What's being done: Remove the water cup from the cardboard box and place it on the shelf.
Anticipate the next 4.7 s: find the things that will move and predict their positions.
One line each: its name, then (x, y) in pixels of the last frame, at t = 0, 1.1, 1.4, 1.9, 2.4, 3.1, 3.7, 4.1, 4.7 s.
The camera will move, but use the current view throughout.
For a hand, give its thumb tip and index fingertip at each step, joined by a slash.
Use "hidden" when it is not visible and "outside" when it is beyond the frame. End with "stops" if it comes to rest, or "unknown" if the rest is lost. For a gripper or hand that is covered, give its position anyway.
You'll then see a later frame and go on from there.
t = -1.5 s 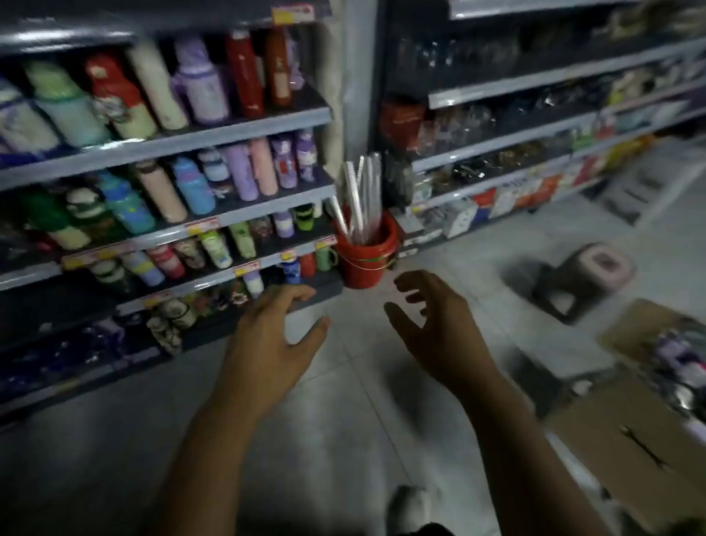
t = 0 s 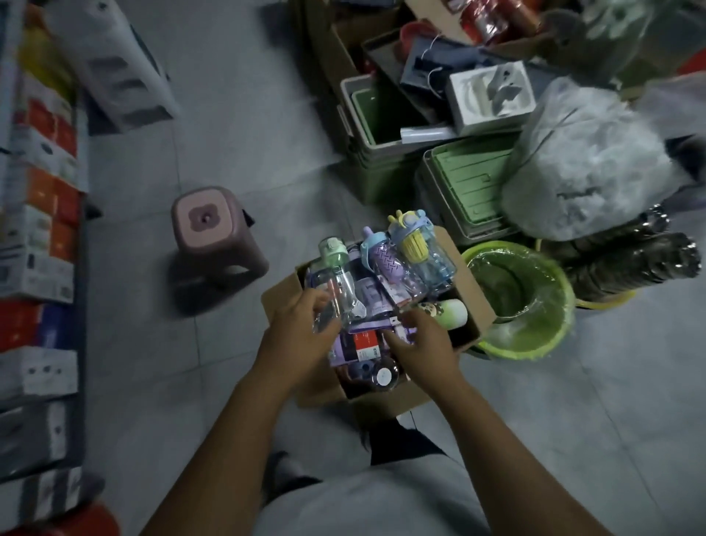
clear bottle with mint green lid: (336, 283) (330, 283) (329, 282) (328, 267) (237, 351) hidden hidden hidden hidden
purple bottle with red label: (364, 344) (397, 319) (391, 315) (402, 293) (341, 312) hidden hidden hidden hidden
left hand: (339, 319)/(333, 300) (344, 279)/(339, 291) (342, 278)/(332, 287) (343, 269)/(343, 272) (280, 345)/(253, 334) unknown
right hand: (388, 332)/(397, 322) (397, 286)/(392, 297) (383, 283)/(382, 297) (387, 269)/(390, 276) (313, 310)/(314, 288) unknown

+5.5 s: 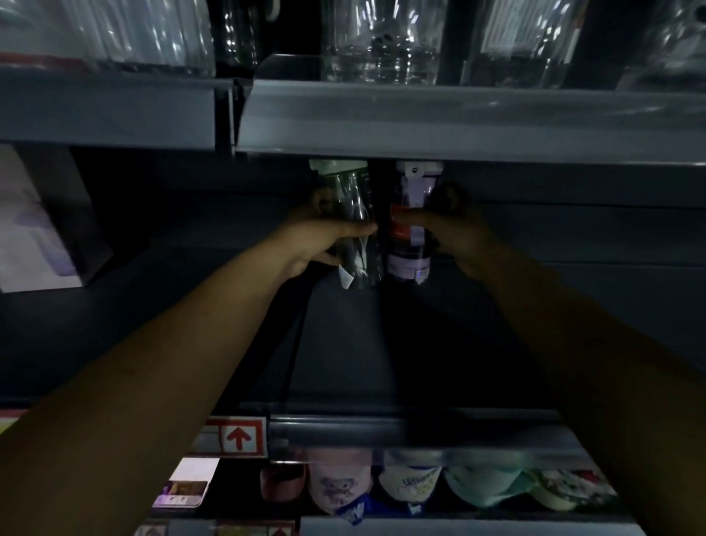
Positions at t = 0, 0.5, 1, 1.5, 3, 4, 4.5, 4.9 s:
clear bottle with mint green lid: (352, 221) (366, 221) (344, 215) (348, 216) hidden hidden hidden hidden
purple bottle with red label: (413, 221) (425, 221) (396, 218) (405, 217) hidden hidden hidden hidden
left hand: (378, 232)/(348, 198) (389, 238)/(367, 210) (369, 235)/(339, 197) (363, 234)/(334, 197) unknown
right hand: (394, 217)/(410, 205) (406, 217)/(414, 206) (384, 220)/(394, 201) (389, 219)/(404, 194) unknown

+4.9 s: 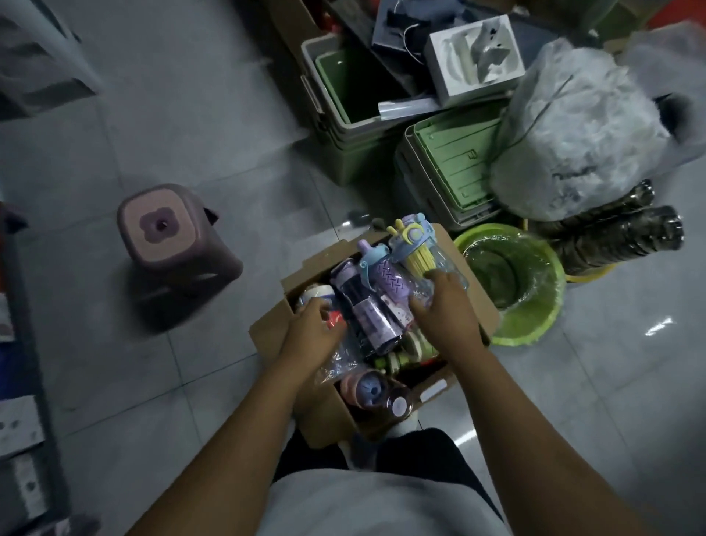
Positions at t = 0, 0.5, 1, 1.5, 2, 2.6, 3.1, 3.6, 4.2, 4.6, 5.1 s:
clear bottle with purple insert and teal lid: (388, 281) (387, 281) (395, 283) (374, 279) (341, 299) outside hidden hidden hidden hidden hidden
clear bottle with yellow insert and blue lid: (424, 260) (421, 261) (438, 266) (446, 272) (421, 272) outside hidden hidden hidden hidden hidden
left hand: (346, 320)/(335, 308) (415, 257)/(366, 276) (424, 268)/(374, 278) (373, 266)/(372, 270) (342, 284)/(356, 296) outside unknown
right hand: (410, 298)/(423, 278) (409, 268)/(438, 239) (422, 271)/(449, 253) (445, 271)/(443, 260) (436, 268)/(408, 266) outside unknown

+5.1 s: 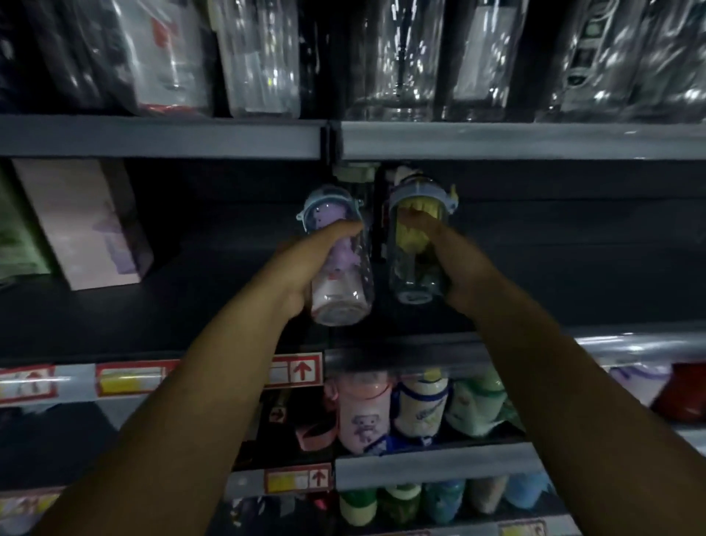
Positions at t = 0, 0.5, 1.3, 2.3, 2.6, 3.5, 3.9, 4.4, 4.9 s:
clear bottle with purple insert and teal lid: (336, 255) (355, 228) (357, 230) (357, 243) stops
clear bottle with yellow insert and blue lid: (418, 239) (427, 223) (421, 230) (414, 237) stops
left hand: (365, 230)/(362, 244) (381, 241)/(339, 207) (381, 248)/(335, 213) outside outside unknown
right hand: (395, 212)/(398, 228) (409, 222)/(418, 208) (402, 242)/(420, 216) outside outside unknown

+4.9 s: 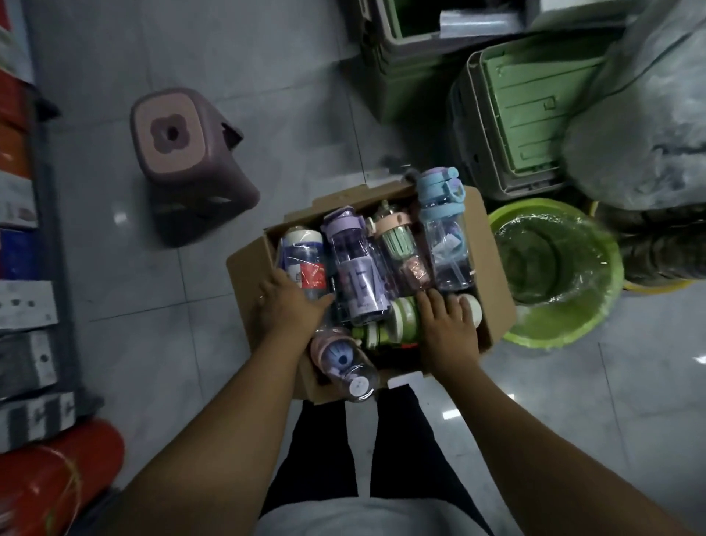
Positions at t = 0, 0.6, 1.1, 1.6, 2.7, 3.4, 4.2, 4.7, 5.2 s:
clear bottle with white lid and red label: (306, 274) (304, 289) (300, 296) (210, 330) hidden hidden hidden hidden hidden
green and white tumbler: (431, 317) (418, 315) (417, 315) (369, 338) hidden hidden hidden hidden hidden
left hand: (334, 298)/(281, 275) (339, 308)/(285, 301) (321, 295)/(303, 301) (243, 358)/(247, 321) unknown
right hand: (421, 353)/(424, 300) (400, 344)/(432, 303) (406, 301)/(409, 289) (350, 316)/(358, 282) unknown

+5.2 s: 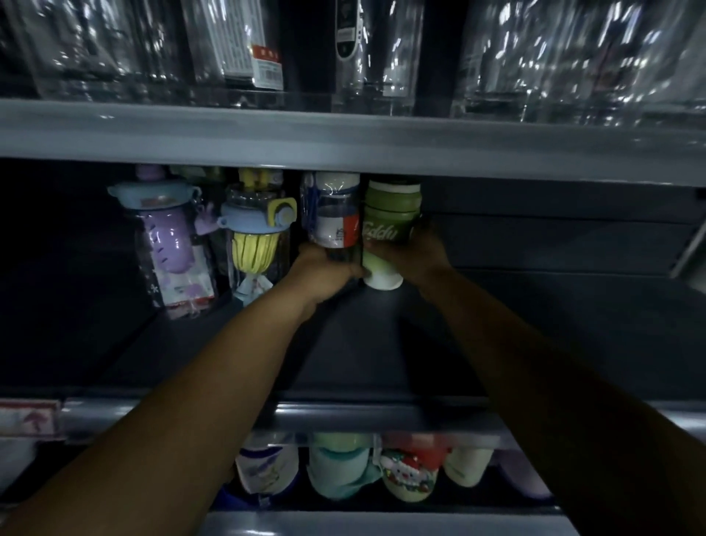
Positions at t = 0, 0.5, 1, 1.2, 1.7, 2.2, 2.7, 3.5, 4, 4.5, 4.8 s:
green and white tumbler: (389, 232) (387, 239) (383, 241) (386, 239) (388, 235) (404, 235) (402, 239) hidden hidden hidden hidden
left hand: (373, 273)/(346, 250) (265, 289)/(238, 285) (279, 290)/(249, 287) (278, 299)/(248, 285) (315, 304)/(287, 276) (372, 296)/(331, 256) (389, 322)/(376, 290) unknown
right hand: (357, 240)/(399, 223) (359, 278)/(390, 266) (355, 285)/(383, 276) (373, 285)/(400, 267) (371, 265)/(410, 245) (387, 265)/(424, 248) (425, 318)/(431, 290) unknown

